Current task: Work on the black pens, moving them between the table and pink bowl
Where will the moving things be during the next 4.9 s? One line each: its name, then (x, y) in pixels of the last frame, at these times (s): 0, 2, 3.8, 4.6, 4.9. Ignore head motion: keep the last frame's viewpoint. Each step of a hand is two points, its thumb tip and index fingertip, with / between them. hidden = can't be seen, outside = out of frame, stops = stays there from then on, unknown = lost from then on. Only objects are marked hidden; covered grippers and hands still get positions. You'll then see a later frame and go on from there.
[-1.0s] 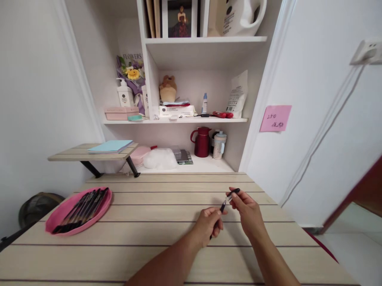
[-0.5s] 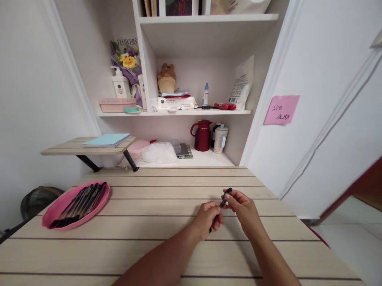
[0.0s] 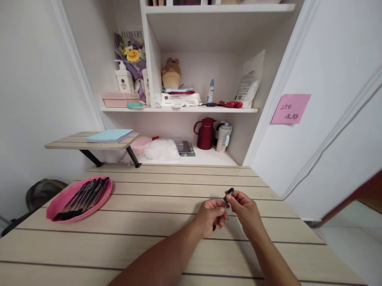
black pen: (221, 213) (82, 200) hidden hidden hidden
left hand: (225, 209)/(227, 209) (93, 195)/(94, 196) (112, 231)/(114, 211) (142, 188)/(138, 168) (147, 192)/(149, 174)

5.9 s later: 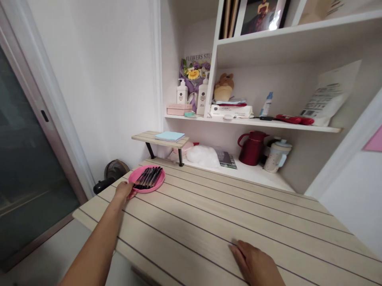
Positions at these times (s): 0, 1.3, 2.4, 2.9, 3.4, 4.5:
pink bowl: (147, 179) (172, 189) stops
left hand: (135, 185)/(133, 184) (161, 194)/(157, 192) (219, 282)/(223, 277) (217, 255)/(222, 258) (213, 190)/(215, 203) (196, 173)/(196, 191)

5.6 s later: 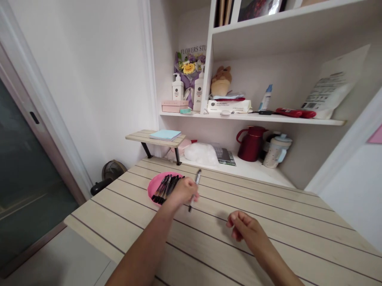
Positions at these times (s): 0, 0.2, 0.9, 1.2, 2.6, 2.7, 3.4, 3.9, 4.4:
black pen: (194, 191) (235, 225) (240, 236) (239, 234) (237, 235) (238, 235) (241, 240) (248, 253) (238, 241)
black pen cap: (198, 175) (243, 206) (248, 219) (247, 216) (247, 214) (247, 214) (250, 222) (284, 220) (257, 217)
left hand: (198, 189)/(198, 191) (243, 220)/(238, 220) (249, 228)/(245, 234) (247, 227)/(247, 234) (244, 228)/(241, 232) (243, 226)/(244, 233) (249, 230)/(245, 237) (255, 245)/(258, 252) (243, 226)/(246, 234)
right hand: (232, 214)/(231, 225) (255, 204)/(240, 200) (253, 209)/(246, 210) (254, 209)/(246, 209) (241, 213)/(240, 215) (242, 213)/(239, 212) (250, 209)/(247, 218) (288, 207)/(285, 211) (243, 211)/(248, 220)

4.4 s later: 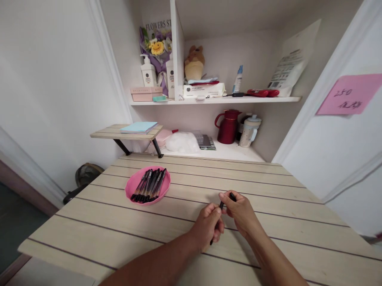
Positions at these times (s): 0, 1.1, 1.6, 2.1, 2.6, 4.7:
black pen: (217, 222) (216, 223) (216, 223) (214, 212) (239, 191) (276, 183)
black pen cap: (232, 196) (232, 195) (234, 195) (234, 193) hidden (275, 169)
left hand: (220, 208)/(224, 214) (218, 205)/(223, 212) (218, 205)/(222, 213) (215, 198)/(216, 199) (223, 188)/(223, 189) (229, 204)/(231, 202)
right hand: (220, 194)/(225, 201) (223, 193)/(224, 199) (222, 194)/(220, 197) (224, 191)/(225, 194) (236, 189)/(243, 193) (275, 171)/(275, 174)

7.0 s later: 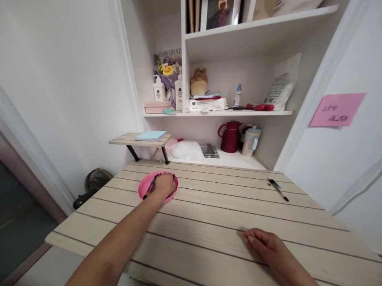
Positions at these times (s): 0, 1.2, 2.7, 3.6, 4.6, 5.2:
black pen: hidden (238, 230) (251, 229) (250, 228) (246, 229) (247, 229)
black pen cap: hidden (258, 203) (276, 192) (266, 184) stops
small metal pen tip: hidden (255, 210) (262, 202) (259, 198) (253, 201) (253, 199)
left hand: (172, 184)/(170, 182) (243, 224)/(249, 223) (256, 218)/(256, 218) (254, 218)/(255, 218) (250, 213)/(249, 219) (252, 214)/(250, 218)
right hand: (246, 238)/(247, 247) (261, 199)/(253, 195) (275, 194)/(276, 194) (265, 183)/(267, 187) (251, 201)/(245, 206) (251, 200)/(245, 203)

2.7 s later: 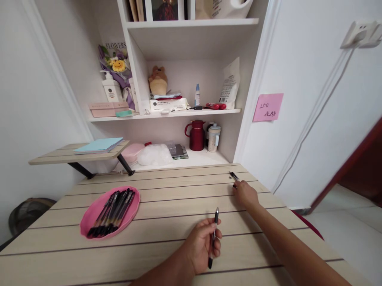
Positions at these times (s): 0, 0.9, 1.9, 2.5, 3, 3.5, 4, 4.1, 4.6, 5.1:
black pen: (214, 238) (213, 236) (208, 240) (209, 240) (208, 240) (208, 238) (209, 234) (209, 232) (208, 208) (220, 186)
black pen cap: (235, 187) (227, 180) (226, 184) stops
small metal pen tip: (217, 210) (215, 206) (208, 213) (208, 211) (206, 212) (220, 188) (217, 182) (217, 181) (214, 175) hidden
left hand: (217, 224)/(218, 222) (215, 224)/(217, 222) (211, 220)/(212, 226) (212, 222)/(212, 225) (211, 221)/(211, 224) (211, 221)/(212, 223) (209, 217)/(211, 221) (206, 215)/(208, 218) (200, 210)/(203, 207) (200, 213)/(206, 211)
right hand: (234, 189)/(235, 188) (226, 180)/(228, 182) (210, 207)/(207, 213) (210, 206)/(206, 210) (210, 205)/(207, 213) (220, 186)/(220, 189) (221, 179)/(221, 180) (221, 177)/(222, 181) (212, 217)/(218, 225) (224, 191)/(224, 194)

